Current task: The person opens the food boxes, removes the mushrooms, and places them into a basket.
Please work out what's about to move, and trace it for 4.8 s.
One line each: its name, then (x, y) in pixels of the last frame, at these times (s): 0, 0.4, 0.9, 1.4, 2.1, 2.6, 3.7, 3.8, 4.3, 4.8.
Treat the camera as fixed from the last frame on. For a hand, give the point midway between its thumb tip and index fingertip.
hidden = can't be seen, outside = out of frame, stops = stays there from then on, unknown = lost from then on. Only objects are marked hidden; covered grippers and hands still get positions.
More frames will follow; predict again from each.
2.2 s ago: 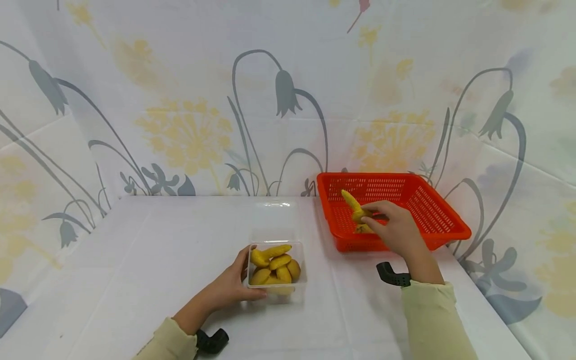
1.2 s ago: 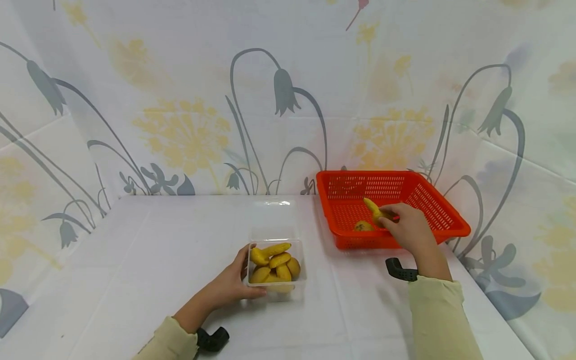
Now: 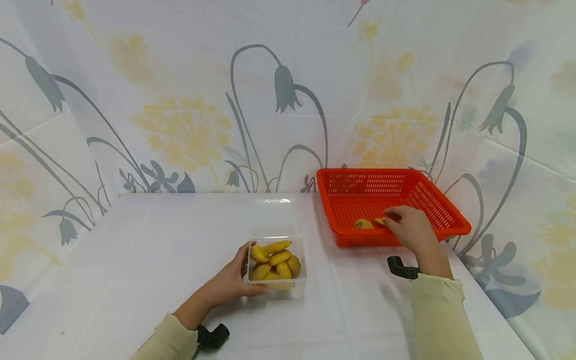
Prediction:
yellow mushroom with long stem: (268, 250) (268, 250) (268, 250) (268, 250) (268, 250) (268, 250) (266, 254) (267, 253) (267, 253) (276, 240)
right hand: (383, 217) (377, 216) (365, 216) (346, 220) (311, 222) (291, 235) (277, 254) (276, 252) (277, 252) (287, 239)

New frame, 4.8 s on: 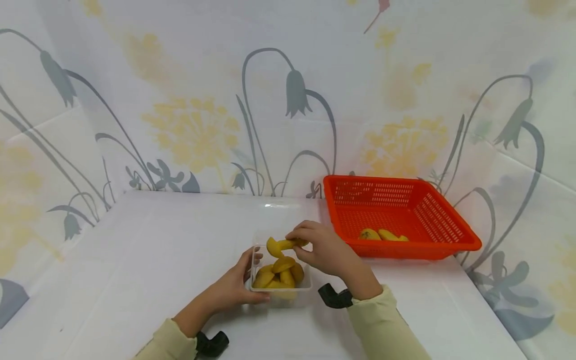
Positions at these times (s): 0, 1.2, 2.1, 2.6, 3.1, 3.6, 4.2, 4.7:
yellow mushroom with long stem: (281, 246) (330, 212) (345, 206) (352, 207) (351, 219) (350, 221) (351, 229) (351, 230)
right hand: (293, 245) (340, 214) (354, 210) (360, 209) (356, 216) (357, 220) (356, 223) (349, 220)

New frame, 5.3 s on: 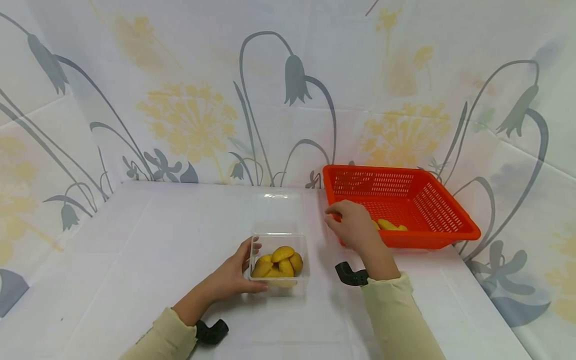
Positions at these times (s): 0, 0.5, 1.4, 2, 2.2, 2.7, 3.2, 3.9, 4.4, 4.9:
yellow mushroom with wide cap: (266, 271) (266, 271) (266, 271) (266, 271) (267, 270) (267, 270) (267, 268) (272, 252) (283, 238) (300, 223)
right hand: (327, 216) (312, 225) (288, 249) (280, 268) (278, 273) (279, 276) (278, 272) (282, 252) (293, 240) (309, 226)

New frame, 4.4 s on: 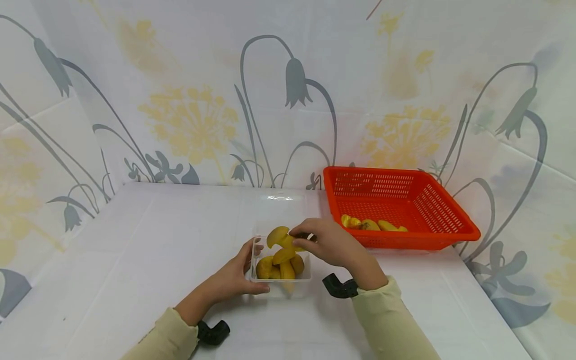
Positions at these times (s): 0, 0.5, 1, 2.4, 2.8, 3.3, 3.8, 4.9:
yellow mushroom with wide cap: (284, 239) (301, 224) (322, 212) (361, 201) (368, 202) (372, 211) (373, 216) hidden
right hand: (294, 241) (309, 227) (328, 215) (367, 202) (373, 204) (378, 210) (380, 210) (368, 205)

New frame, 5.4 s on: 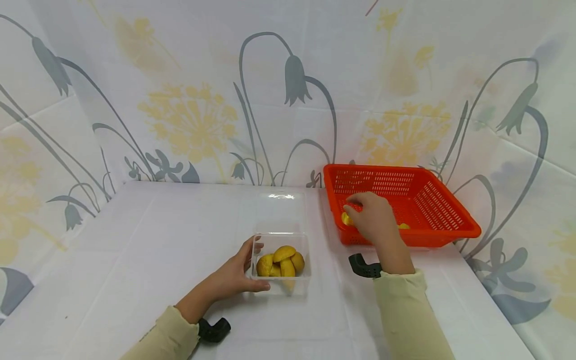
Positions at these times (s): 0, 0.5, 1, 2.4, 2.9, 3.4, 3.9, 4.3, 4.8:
yellow mushroom with thick stem: (286, 265) (286, 265) (286, 265) (287, 264) (284, 264) (284, 265) (282, 262) (283, 257) (287, 248)
right hand: (347, 204) (326, 211) (306, 223) (281, 253) (278, 261) (278, 260) (277, 255) (279, 248) (285, 236)

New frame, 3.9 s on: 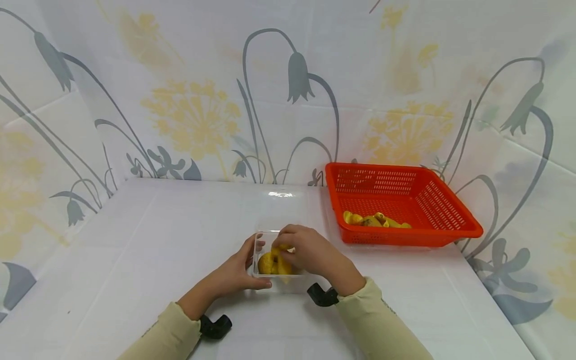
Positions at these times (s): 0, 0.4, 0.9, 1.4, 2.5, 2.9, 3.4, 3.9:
yellow mushroom with thick stem: (284, 260) (284, 255) (289, 247) (301, 232) (334, 207) (350, 203) (367, 202) (382, 205)
right hand: (278, 253) (281, 246) (287, 235) (301, 221) (340, 196) (358, 191) (376, 191) (390, 193)

